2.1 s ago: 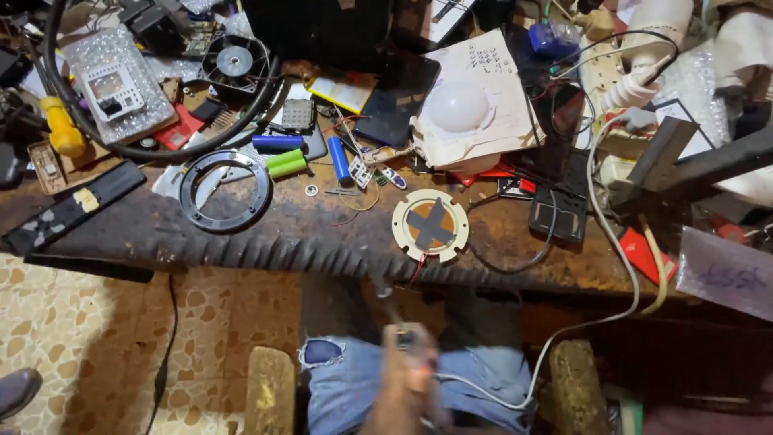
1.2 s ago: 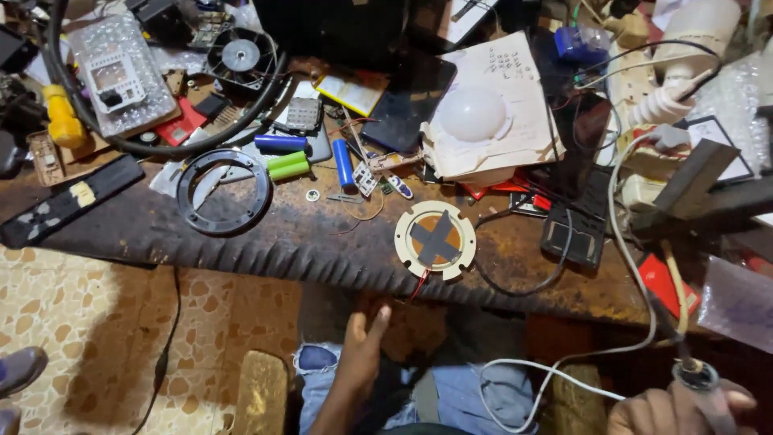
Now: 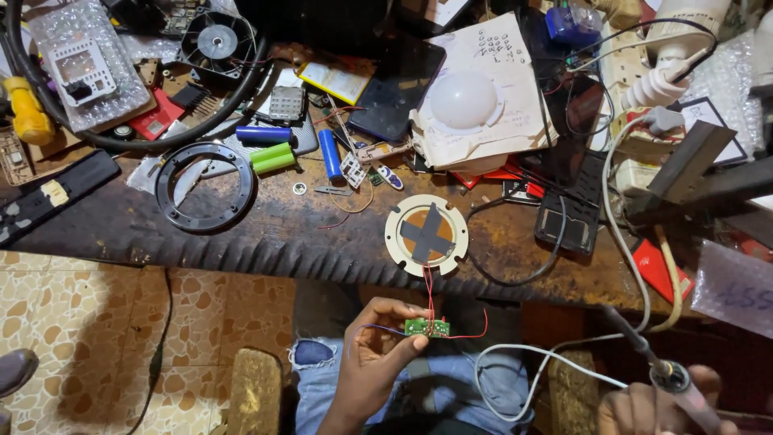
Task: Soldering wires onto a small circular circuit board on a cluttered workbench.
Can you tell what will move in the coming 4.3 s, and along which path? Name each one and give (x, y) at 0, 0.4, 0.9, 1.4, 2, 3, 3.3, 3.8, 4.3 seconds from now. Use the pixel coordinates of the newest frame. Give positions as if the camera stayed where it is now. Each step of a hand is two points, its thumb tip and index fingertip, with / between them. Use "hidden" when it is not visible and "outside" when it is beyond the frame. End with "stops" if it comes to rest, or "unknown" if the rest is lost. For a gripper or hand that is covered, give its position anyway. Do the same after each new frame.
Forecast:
soldering iron with translucent handle: (669, 376) (676, 366) (665, 379) (658, 377) (656, 378) (649, 379) (648, 374) (668, 374) (670, 375)
small green circuit board with wires: (426, 327) (434, 327) (434, 330) (430, 328) (432, 328) (426, 330) (428, 330) (436, 331) (442, 326)
left hand: (426, 335)/(411, 316) (433, 334)/(425, 313) (433, 333)/(430, 310) (425, 328)/(432, 306) (427, 328)/(433, 308) (415, 325)/(423, 309) (412, 319)/(422, 311) (416, 324)/(421, 316) (422, 328)/(417, 316)
right hand: (726, 416)/(703, 373) (729, 413)/(710, 377) (735, 415)/(703, 383) (730, 414)/(695, 382) (723, 413)/(690, 381) (713, 414)/(680, 384) (713, 411)/(685, 388) (737, 418)/(708, 397) (743, 419)/(711, 397)

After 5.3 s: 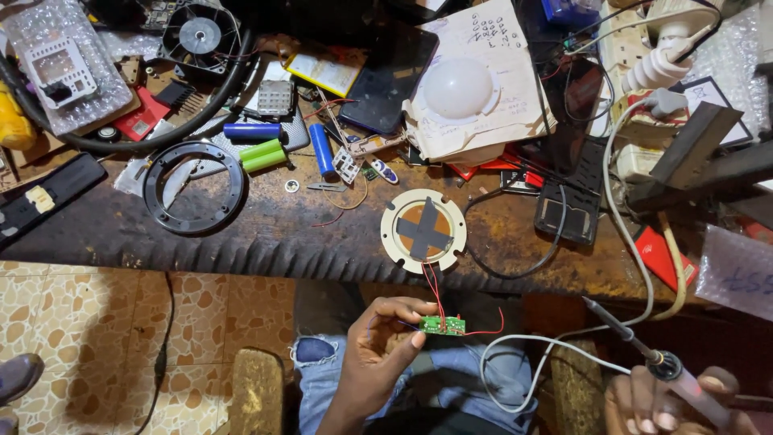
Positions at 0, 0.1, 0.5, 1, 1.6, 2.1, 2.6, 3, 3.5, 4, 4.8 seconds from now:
soldering iron with translucent handle: (664, 365) (664, 365) (660, 365) (658, 364) (659, 365) (660, 365) (659, 364) (658, 364) (647, 360) (658, 366) (655, 363)
right hand: (738, 411)/(704, 384) (736, 409)/(706, 386) (729, 410)/(700, 384) (729, 408)/(698, 383) (731, 407)/(700, 385) (733, 407)/(701, 381) (730, 404)/(696, 384) (729, 403)/(695, 380) (719, 405)/(685, 382) (730, 407)/(698, 384) (729, 408)/(695, 385)

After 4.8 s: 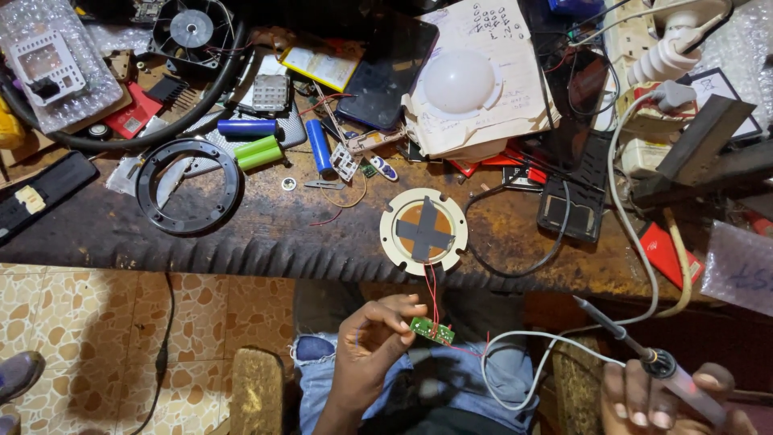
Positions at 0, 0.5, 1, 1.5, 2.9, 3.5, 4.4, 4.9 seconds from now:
soldering iron with translucent handle: (658, 362) (658, 361) (656, 359) (639, 355) (477, 149) (461, 168) stops
small green circuit board with wires: (432, 331) (436, 329) (418, 312) (357, 219) (367, 213) (366, 208) stops
left hand: (414, 331)/(404, 329) (423, 333)/(417, 337) (403, 315)/(404, 323) (334, 228)/(337, 213) (364, 232)/(352, 215) (356, 226)/(351, 208) stops
right hand: (735, 409)/(699, 385) (731, 402)/(699, 382) (731, 402)/(697, 379) (721, 397)/(682, 368) (494, 150)/(483, 140) (474, 161)/(465, 160) stops

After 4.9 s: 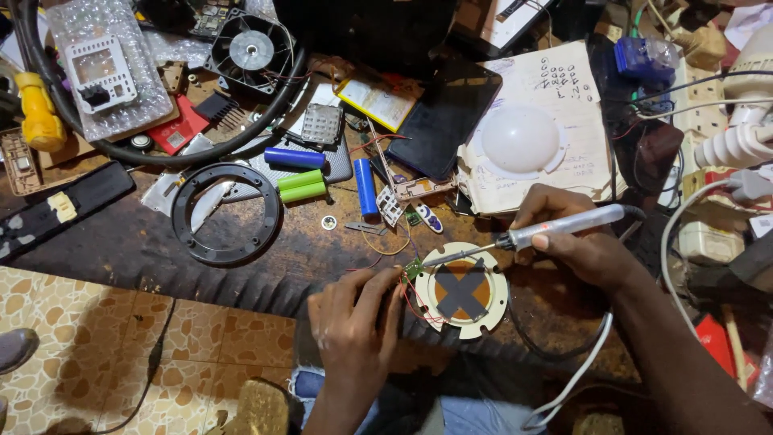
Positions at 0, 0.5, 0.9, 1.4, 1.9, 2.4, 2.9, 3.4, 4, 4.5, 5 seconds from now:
soldering iron with translucent handle: (516, 239) (514, 240) (515, 239) (515, 239) (516, 241) (515, 241) (515, 237) (543, 215) (558, 231) (536, 248) (532, 249)
small green circuit board with wires: (413, 268) (412, 269) (412, 269) (411, 269) (411, 269) (411, 268) (394, 274) (405, 268) (418, 274) (424, 288) (423, 289)
cream round plate with taped cross: (460, 290) (460, 290) (460, 290) (460, 290) (460, 290) (460, 290) (460, 290) (457, 292) (452, 302) stops
left hand: (400, 287)/(396, 268) (399, 287)/(395, 268) (399, 286)/(395, 268) (399, 287)/(395, 269) (398, 286)/(394, 268) (399, 286)/(395, 267) (379, 282)/(387, 262) (414, 273)/(405, 256) (405, 272)/(404, 256) (418, 279)/(422, 260) (416, 275)/(421, 256)
right hand: (535, 239)/(520, 230) (532, 243)/(521, 230) (534, 241)/(521, 229) (534, 241)/(521, 231) (534, 243)/(521, 233) (534, 243)/(521, 233) (526, 253)/(523, 231) (558, 213)/(552, 205) (564, 228)/(557, 219) (545, 244)/(537, 237) (537, 244)/(533, 242)

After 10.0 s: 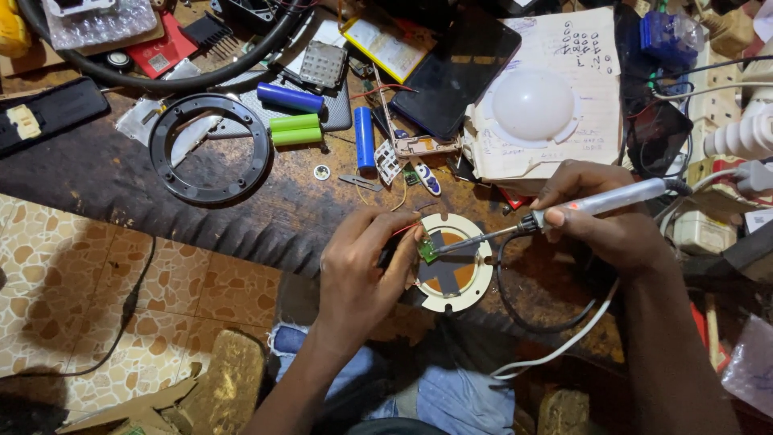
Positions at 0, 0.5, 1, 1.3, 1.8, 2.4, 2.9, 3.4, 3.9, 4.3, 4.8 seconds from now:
soldering iron with translucent handle: (539, 220) (539, 220) (537, 222) (563, 215) (559, 327) (521, 317) (520, 319) (520, 316) (520, 312) (521, 313) (527, 309)
left hand: (418, 229)/(415, 219) (417, 229)/(413, 219) (417, 230)/(408, 229) (412, 233)/(396, 237) (416, 259)/(408, 242) (422, 256)/(410, 250) (423, 256)/(408, 248) (425, 257)/(412, 248) (425, 255)/(413, 246) (426, 253)/(415, 242) (426, 253)/(418, 241)
right hand: (547, 215)/(542, 209) (546, 214)/(541, 209) (548, 216)/(542, 212) (587, 209)/(566, 201) (571, 337)/(579, 322) (529, 331)/(540, 312) (527, 335)/(538, 314) (525, 331)/(537, 310) (526, 333)/(538, 307) (525, 333)/(537, 309) (512, 354)/(514, 317)

